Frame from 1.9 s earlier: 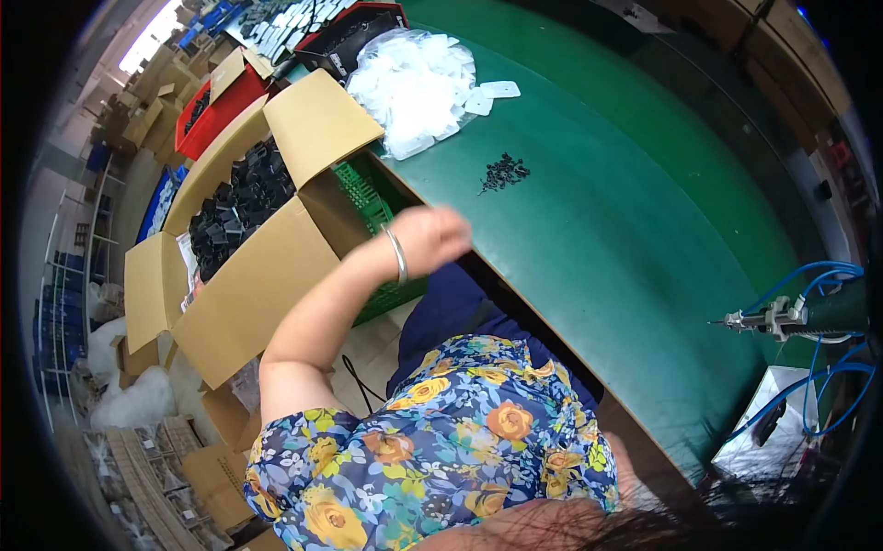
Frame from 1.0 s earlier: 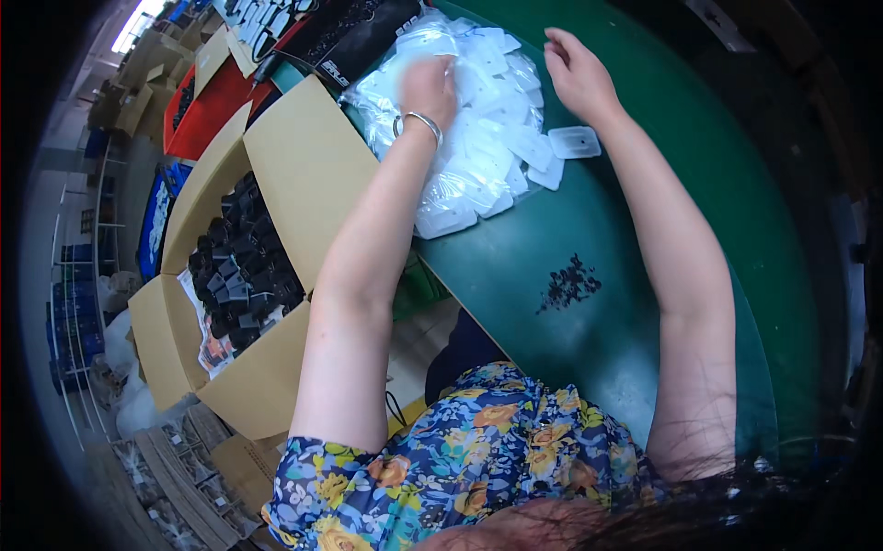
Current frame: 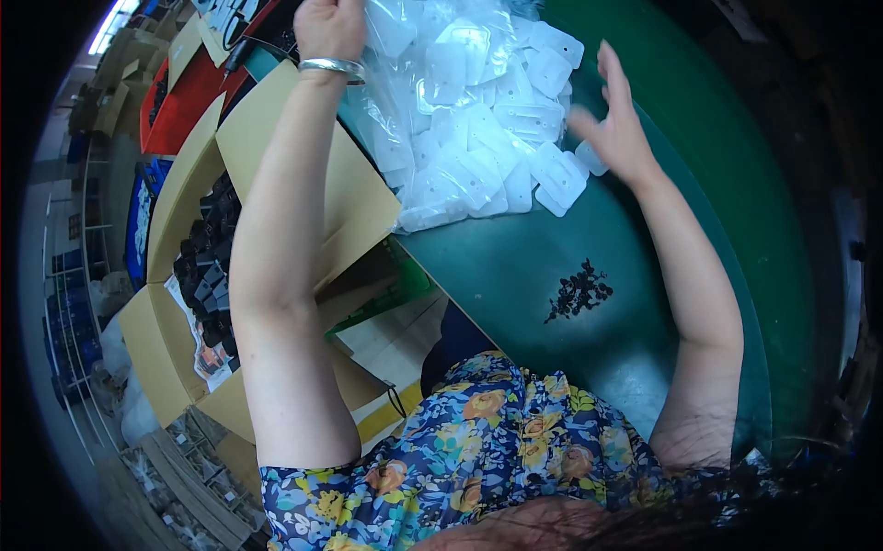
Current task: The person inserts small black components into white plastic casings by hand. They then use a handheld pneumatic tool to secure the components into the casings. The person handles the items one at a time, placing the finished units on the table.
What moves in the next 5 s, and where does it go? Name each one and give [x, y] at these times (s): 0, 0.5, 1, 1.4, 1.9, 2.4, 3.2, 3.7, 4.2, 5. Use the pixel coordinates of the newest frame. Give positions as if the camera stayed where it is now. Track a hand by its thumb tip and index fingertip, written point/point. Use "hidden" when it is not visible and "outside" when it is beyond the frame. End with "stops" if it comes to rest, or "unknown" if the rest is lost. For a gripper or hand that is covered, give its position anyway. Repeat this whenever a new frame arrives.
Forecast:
clear plastic bag of white casings: [455, 117] [505, 115] [451, 117] [465, 183] stops
white plastic casing: hidden hidden [610, 203] [610, 203] [616, 202] [616, 213] [575, 326] [600, 350] [597, 365] [605, 364]
small black pin component: hidden hidden hidden hidden hidden [595, 286] [610, 328] [618, 354] [606, 364] [613, 365]
right hand: [559, 116]/[602, 48] [537, 217]/[584, 117] [647, 119]/[661, 89] [590, 102]/[583, 79] [630, 209]/[629, 191] [598, 291]/[600, 281] [631, 309]/[636, 300] [620, 363]/[625, 358] [617, 376]/[615, 367] [628, 370]/[628, 356]

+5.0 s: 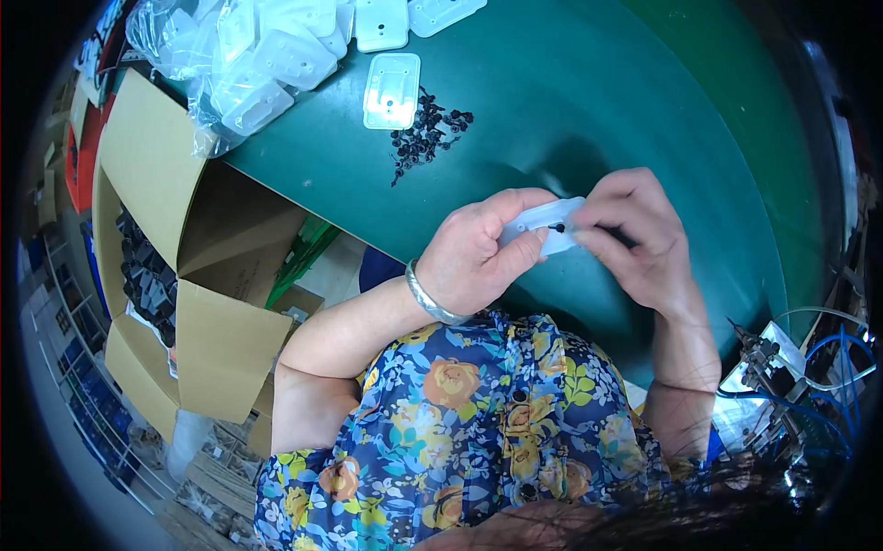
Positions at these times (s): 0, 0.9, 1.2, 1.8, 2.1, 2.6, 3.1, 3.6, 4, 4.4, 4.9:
white plastic casing: [544, 227] [551, 229] [564, 203] [645, 92] stops
white plastic casing: [392, 91] [392, 91] [392, 91] [406, 86] [406, 79] [388, 110] [537, 193] [546, 210] [547, 212] [546, 211] [575, 177]
small black pin component: [557, 227] [560, 230] [575, 197] [654, 97] stops
small black pin component: hidden hidden hidden hidden [474, 129] [539, 167] [559, 202] [559, 209] [560, 210] [554, 212] [587, 184]
left hand: [544, 236]/[552, 204] [539, 234]/[550, 205] [567, 204]/[573, 168] [412, 92]/[376, 61] [414, 92]/[380, 49] [410, 110]/[391, 77] [523, 196]/[531, 179] [537, 217]/[544, 171] [535, 221]/[545, 179] [543, 215]/[549, 182] [567, 176]/[565, 146]
right hand: [588, 232]/[580, 209] [569, 240]/[573, 183] [558, 237]/[566, 166] [573, 144]/[580, 108] [505, 139]/[504, 125] [548, 168]/[557, 163] [557, 208]/[568, 201] [567, 222]/[573, 213] [562, 223]/[571, 216] [564, 225]/[567, 217] [564, 216]/[593, 156]

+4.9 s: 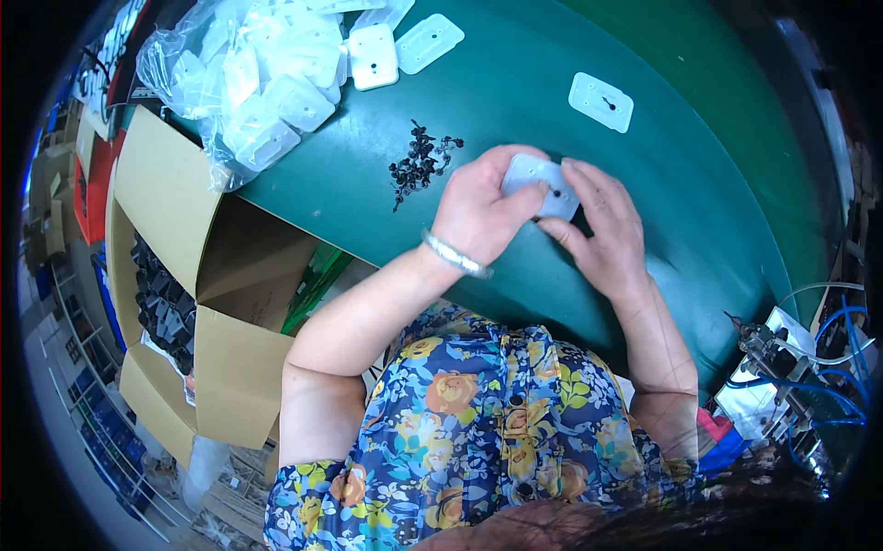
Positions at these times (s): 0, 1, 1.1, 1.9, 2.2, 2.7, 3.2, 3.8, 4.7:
white plastic casing: [541, 187] [570, 143] stops
white plastic casing: [429, 43] [373, 136] [376, 149] [502, 208] [507, 214] [514, 213] [518, 220] [551, 191] [552, 185]
white plastic casing: [373, 56] [373, 56] [373, 56] [373, 56] [373, 56] [373, 56] [373, 56] [376, 45] [427, 198]
small black pin component: [553, 193] [581, 148] stops
small black pin component: hidden [474, 142] [474, 143] [514, 206] [518, 214] [525, 211] [529, 218] [563, 192] [562, 191]
small black pin component: hidden hidden hidden [461, 111] [461, 111] [461, 111] [461, 111] [461, 111] [505, 138]
left hand: [543, 189]/[540, 162] [394, 145]/[371, 94] [394, 159]/[372, 111] [493, 218]/[496, 183] [502, 229]/[511, 195] [512, 233]/[518, 196] [516, 225]/[520, 202] [396, 60]/[361, 40] [449, 237]/[439, 199]
right hand: [546, 226]/[565, 168] [488, 154]/[489, 140] [489, 153]/[491, 141] [538, 215]/[536, 204] [542, 223]/[546, 215] [547, 223]/[554, 216] [544, 239]/[555, 219] [562, 222]/[570, 176] [524, 144]/[529, 134]

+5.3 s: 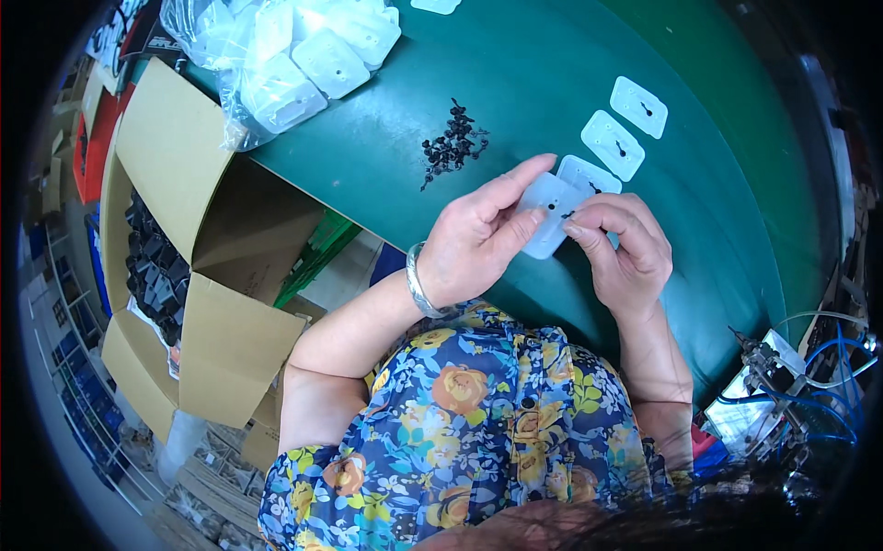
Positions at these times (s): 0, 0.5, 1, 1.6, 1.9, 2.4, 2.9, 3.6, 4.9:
white plastic casing: [548, 215] [556, 222] [555, 225] [556, 226] [557, 226] [557, 233] [548, 233] [562, 230] [562, 230]
white plastic casing: [436, 4] [436, 4] [436, 4] [436, 4] [436, 4] [436, 4] [436, 4] outside [505, 201]
small black pin component: [567, 215] [570, 219] [561, 227] [564, 225] [571, 228] [571, 234] [560, 232] hidden hidden
left hand: [538, 220]/[541, 161] [550, 241]/[559, 191] [547, 237]/[554, 196] [552, 230]/[560, 204] [551, 235]/[557, 207] [549, 243]/[555, 212] [548, 236]/[551, 202] outside [512, 217]/[518, 191]
right hand: [563, 224]/[577, 220] [571, 231]/[581, 224] [575, 239]/[581, 229] [574, 242]/[582, 227] [583, 240]/[593, 202] [578, 245]/[585, 205] [556, 267]/[568, 214] [538, 188]/[543, 163] [544, 226]/[548, 216]

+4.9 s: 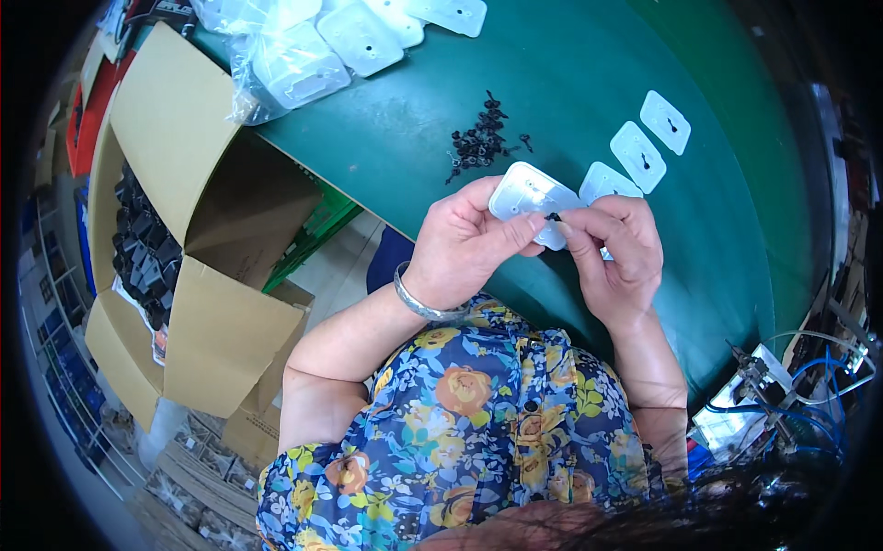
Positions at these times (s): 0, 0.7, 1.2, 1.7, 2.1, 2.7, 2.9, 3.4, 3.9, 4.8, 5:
white plastic casing: [535, 202] [542, 222] [543, 218] [575, 112] [582, 78] [590, 79] stops
white plastic casing: [448, 12] [448, 12] [448, 12] [448, 12] [454, 21] [470, 168] [465, 192] [471, 193] [484, 192] [528, 205] [530, 207]
small black pin component: [553, 216] [554, 222] [556, 220] [587, 117] [593, 82] [600, 82] stops
small black pin component: hidden hidden hidden hidden hidden hidden hidden [523, 150] [559, 146] [543, 202] [546, 206]
left hand: [534, 219]/[540, 191] [539, 232]/[542, 202] [538, 220]/[540, 200] [571, 114]/[563, 92] [442, 25]/outside [455, 176]/[457, 137] [455, 198]/[457, 161] [463, 201]/[464, 162] [474, 202]/[476, 163] [522, 217]/[524, 178] [526, 217]/[531, 181]
right hand: [563, 229]/[571, 221] [570, 247]/[567, 230] [575, 234]/[585, 201] [577, 154]/[594, 91] [592, 111]/[606, 69] [539, 151]/[541, 141] [541, 152]/[538, 136] [537, 157]/[538, 141] [554, 159]/[562, 153] [554, 215]/[563, 201] [557, 222]/[559, 207]

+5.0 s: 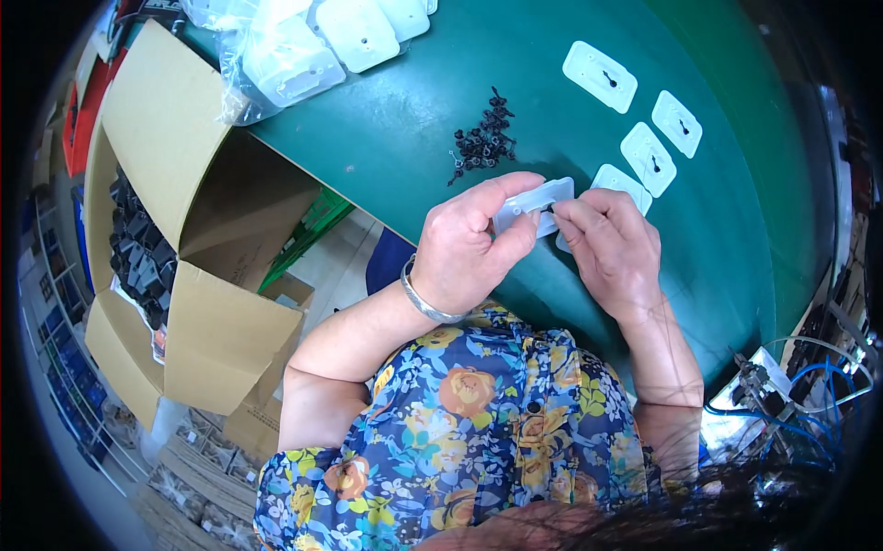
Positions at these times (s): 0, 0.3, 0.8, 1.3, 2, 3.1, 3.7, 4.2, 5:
white plastic casing: [534, 208] [541, 216] [545, 217] [545, 219] [551, 224] [556, 237] [554, 236] [568, 128] [576, 122]
small black pin component: [550, 208] [555, 213] [557, 215] [560, 216] [567, 224] [570, 233] [570, 236] [584, 132] [588, 129]
left hand: [529, 219]/[535, 182] [530, 228]/[538, 190] [538, 235]/[543, 191] [541, 230]/[544, 192] [549, 234]/[554, 196] [552, 242]/[563, 204] [554, 244]/[563, 207] [467, 35]/outside outside
right hand: [561, 223]/[564, 209] [565, 226]/[569, 212] [569, 233]/[577, 229] [568, 232]/[578, 226] [580, 245]/[592, 233] [589, 247]/[585, 233] [584, 257]/[589, 221] [571, 164]/[597, 108] [546, 170]/[549, 151]

